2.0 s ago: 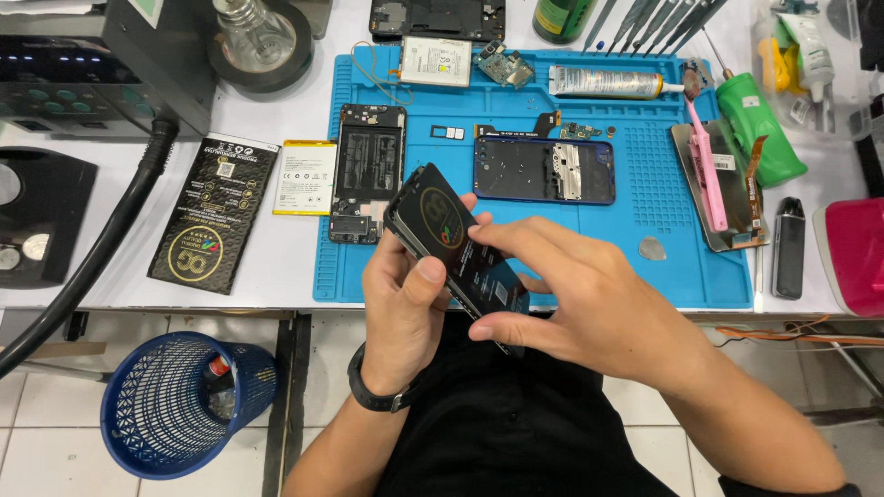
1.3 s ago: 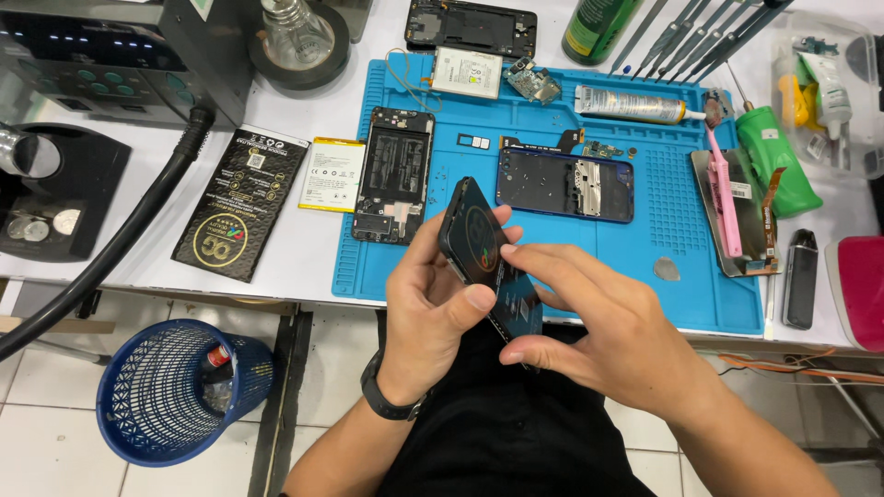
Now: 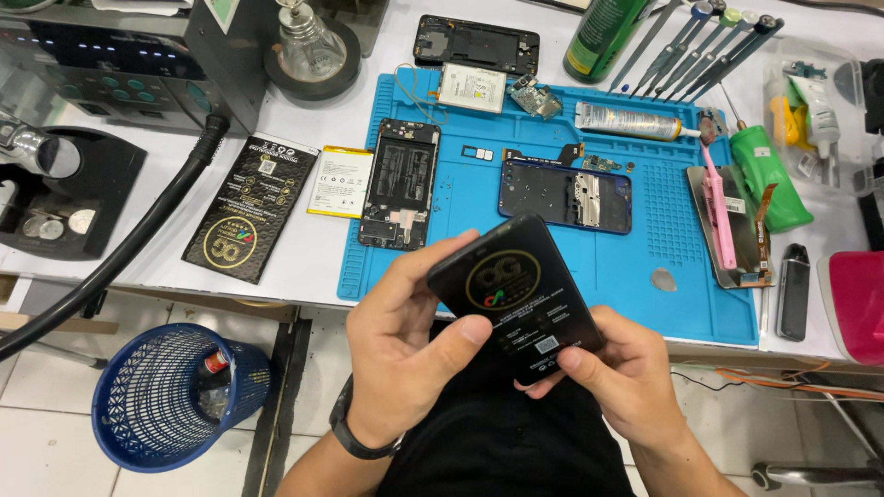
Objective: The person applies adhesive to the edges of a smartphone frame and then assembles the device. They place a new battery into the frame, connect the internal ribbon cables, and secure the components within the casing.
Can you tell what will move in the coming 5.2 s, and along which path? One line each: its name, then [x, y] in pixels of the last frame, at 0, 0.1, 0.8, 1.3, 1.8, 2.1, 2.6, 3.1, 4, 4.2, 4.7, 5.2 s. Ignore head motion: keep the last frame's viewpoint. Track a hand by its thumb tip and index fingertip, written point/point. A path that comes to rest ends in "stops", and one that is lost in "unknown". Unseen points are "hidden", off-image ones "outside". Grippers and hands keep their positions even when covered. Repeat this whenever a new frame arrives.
smartphone frame with black printed screen film: [515, 301] [510, 307] [542, 291] [584, 295] [584, 296] [570, 300] [559, 313] [499, 318] [512, 348] [517, 350] [535, 343] [530, 349]
left hand: [484, 319]/[465, 239] [479, 309]/[461, 258] [472, 286]/[457, 233] [491, 289]/[479, 268] [491, 295]/[477, 279] [482, 298]/[470, 285] [487, 321]/[483, 300] [490, 316]/[463, 296] [526, 339]/[518, 321] [534, 344]/[523, 326] [556, 352]/[540, 332] [546, 343]/[533, 325]
right hand: [560, 355]/[552, 346] [554, 356]/[547, 347] [602, 321]/[613, 301] [680, 343]/[675, 287] [687, 335]/[683, 277] [652, 325]/[663, 288] [609, 318]/[629, 299] [550, 343]/[560, 324] [573, 353]/[553, 283] [578, 349]/[547, 314] [575, 314]/[576, 333] [616, 292]/[623, 252]

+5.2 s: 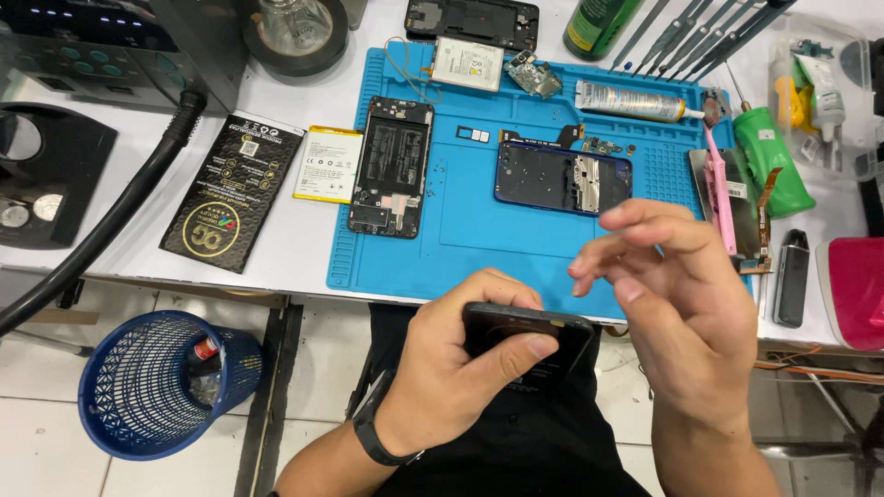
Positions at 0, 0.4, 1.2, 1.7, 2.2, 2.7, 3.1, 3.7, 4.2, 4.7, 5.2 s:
smartphone frame with black printed screen film: [532, 345] [526, 327] [533, 335] [531, 327] [539, 332] [554, 340] [571, 325] [606, 282] [632, 257] [626, 257] [570, 236]
left hand: [549, 339]/[535, 319] [549, 331]/[532, 316] [551, 327]/[529, 313] [544, 329]/[538, 313] [519, 322]/[516, 319] [511, 319]/[521, 315] [535, 309]/[548, 255] [562, 327]/[559, 251] [574, 352]/[580, 264] [617, 374]/[574, 262] [518, 265]/[500, 233]
right hand: [622, 284]/[631, 243] [584, 318]/[571, 309] [677, 276]/[644, 306] [514, 350]/[521, 263] [529, 347]/[521, 283] [542, 362]/[532, 290] [574, 327]/[572, 236] [616, 268]/[608, 237] [638, 237]/[629, 206] [645, 237]/[627, 212] [586, 265]/[563, 193]

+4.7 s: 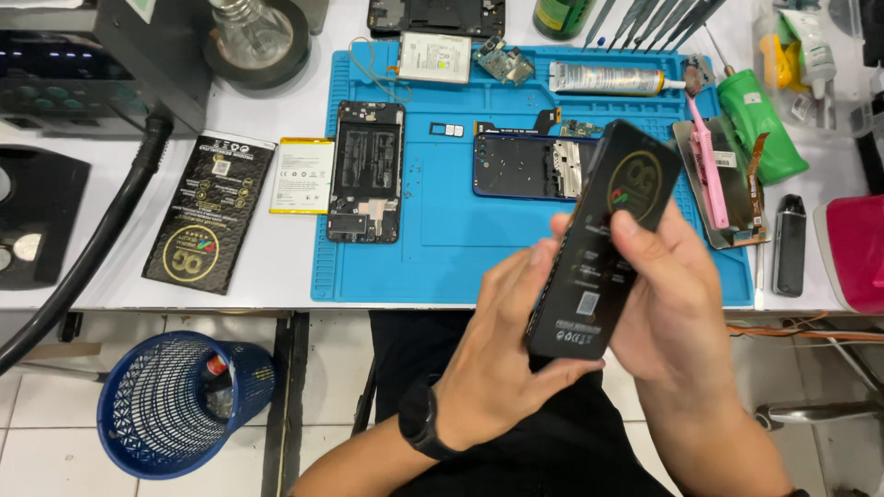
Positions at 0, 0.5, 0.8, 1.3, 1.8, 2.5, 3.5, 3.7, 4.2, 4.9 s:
smartphone frame with black printed screen film: [602, 242] [545, 222] [499, 244] [525, 248] [529, 246] [516, 245] stops
left hand: [600, 363]/[542, 254] [488, 261]/[466, 229] [486, 253]/[481, 235] [467, 274]/[464, 265] [471, 283]/[472, 266] [473, 253]/[494, 221] [468, 256]/[486, 244] [469, 259]/[487, 242] [471, 259]/[492, 243] [467, 258]/[487, 238]
right hand: [619, 219]/[600, 194] [563, 253]/[533, 180] [539, 244]/[487, 208] [537, 297]/[530, 226] [547, 283]/[544, 224] [511, 244]/[505, 225] [517, 237]/[507, 241] [518, 239]/[506, 241] [515, 235]/[509, 238] [521, 234]/[514, 239]

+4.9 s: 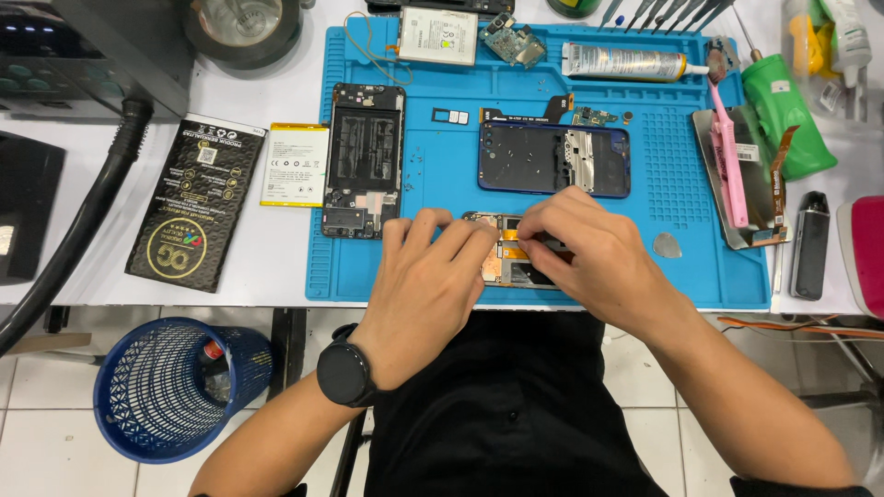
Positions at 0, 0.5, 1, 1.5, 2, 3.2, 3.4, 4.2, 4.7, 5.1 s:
left hand: [471, 261]/[492, 241] [475, 263]/[498, 244] [469, 260]/[498, 246] [468, 247]/[491, 240] [473, 255]/[497, 236] [472, 256]/[489, 247] [467, 256]/[489, 238] [465, 254]/[496, 236] [472, 252]/[494, 241] [488, 253]/[492, 251]
right hand: [529, 236]/[521, 242] [525, 236]/[517, 241] [528, 236]/[521, 239] [561, 231]/[566, 236] [525, 282]/[541, 234] [474, 328]/[518, 237] [481, 329]/[509, 234] [515, 324]/[526, 234] [492, 330]/[515, 237] [483, 330]/[514, 242]

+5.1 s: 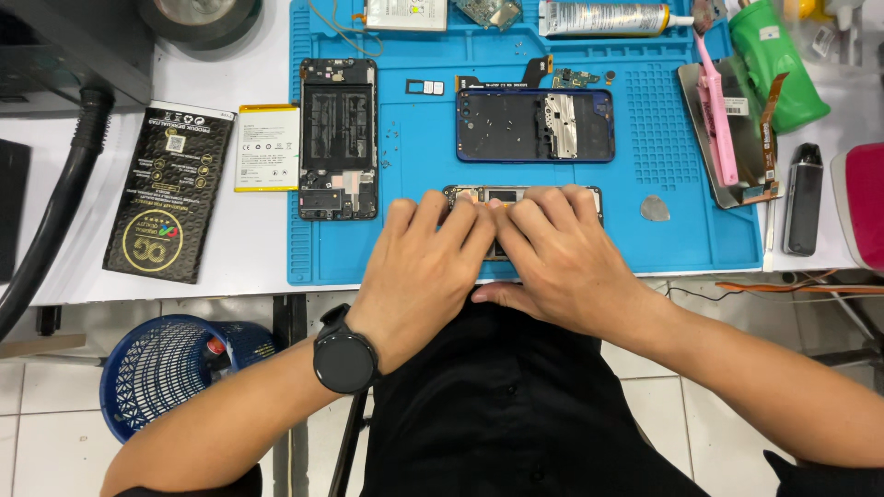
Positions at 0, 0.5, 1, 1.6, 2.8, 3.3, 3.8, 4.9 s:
silver and black metal cover plate: [558, 126] [558, 126] [560, 120] [564, 112] [584, 161] [536, 186] [496, 197] [505, 248]
left hand: [467, 224]/[472, 223] [457, 222]/[473, 217] [465, 207]/[481, 181] [545, 123]/[562, 57] [547, 157]/[558, 117] [503, 193]/[511, 161] [463, 202]/[469, 179] [469, 253]/[481, 221]
right hand: [467, 303]/[495, 212] [467, 295]/[497, 207] [577, 138]/[573, 104] [591, 138]/[572, 107] [656, 121]/[555, 151] [782, 112]/[760, 94] [773, 31]/[740, 24] outside

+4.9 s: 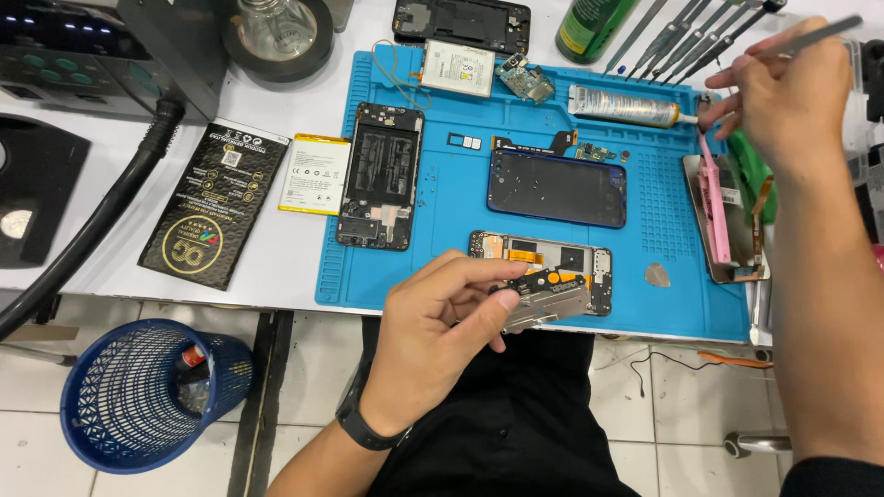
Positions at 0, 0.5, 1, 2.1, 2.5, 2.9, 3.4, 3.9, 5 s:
silver and black metal cover plate: [544, 298] [552, 304] [540, 305] [539, 292] [540, 294] [532, 292] [555, 297] [550, 292] [659, 225]
metal tweezers: [798, 43] [650, 398] [620, 389] [592, 376] [605, 377] [580, 368] [644, 373] [633, 295] [716, 216]
left hand: [511, 298]/[523, 271] [525, 304]/[538, 276] [519, 294]/[531, 275] [511, 284]/[520, 270] [517, 290]/[522, 273] [512, 283]/[518, 267] [523, 285]/[530, 270] [525, 278]/[534, 268] [486, 254]/[493, 243]
right hand: [744, 60]/[758, 56] [601, 366]/[602, 363] [567, 354]/[562, 344] [558, 355]/[547, 338] [563, 351]/[554, 337] [544, 344]/[539, 328] [596, 345]/[604, 318] [570, 286]/[577, 262] [700, 203]/[690, 179]

